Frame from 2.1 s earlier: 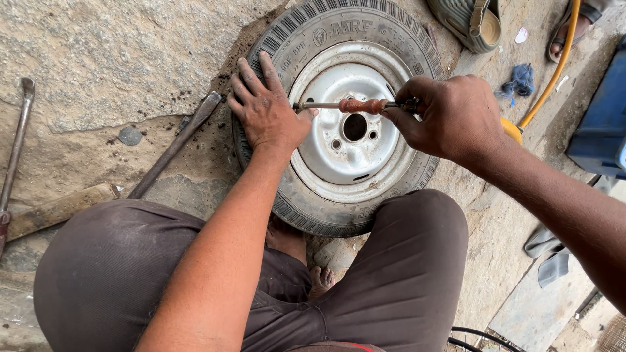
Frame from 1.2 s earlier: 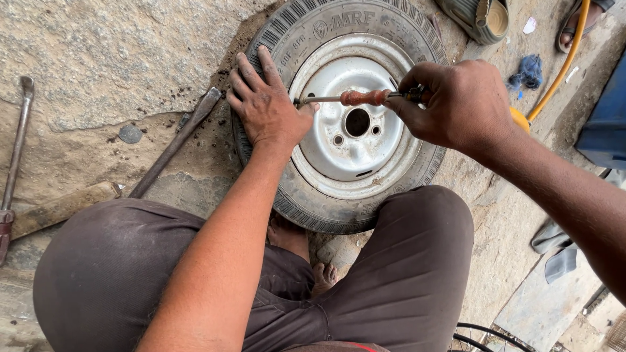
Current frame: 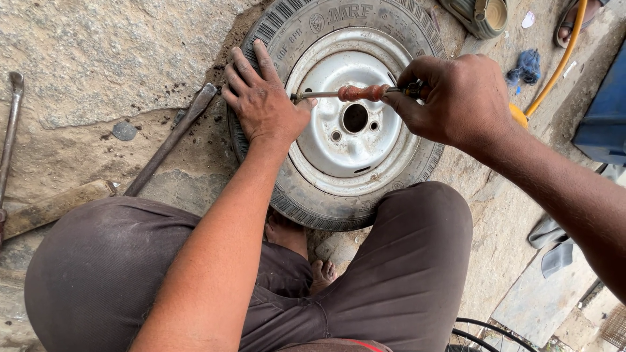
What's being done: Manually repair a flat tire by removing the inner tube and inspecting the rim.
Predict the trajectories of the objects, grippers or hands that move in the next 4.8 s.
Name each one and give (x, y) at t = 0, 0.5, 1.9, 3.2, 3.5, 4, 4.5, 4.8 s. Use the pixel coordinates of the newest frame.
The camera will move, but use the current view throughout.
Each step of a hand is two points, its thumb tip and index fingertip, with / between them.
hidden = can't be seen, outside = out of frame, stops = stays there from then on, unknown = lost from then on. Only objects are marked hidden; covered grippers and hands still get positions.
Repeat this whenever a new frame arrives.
right hand: (388, 98)/(407, 84) (388, 100)/(408, 87) (390, 99)/(413, 86) (388, 96)/(411, 83) (389, 96)/(410, 84) (388, 96)/(410, 83) (397, 102)/(414, 97) (386, 97)/(408, 86)

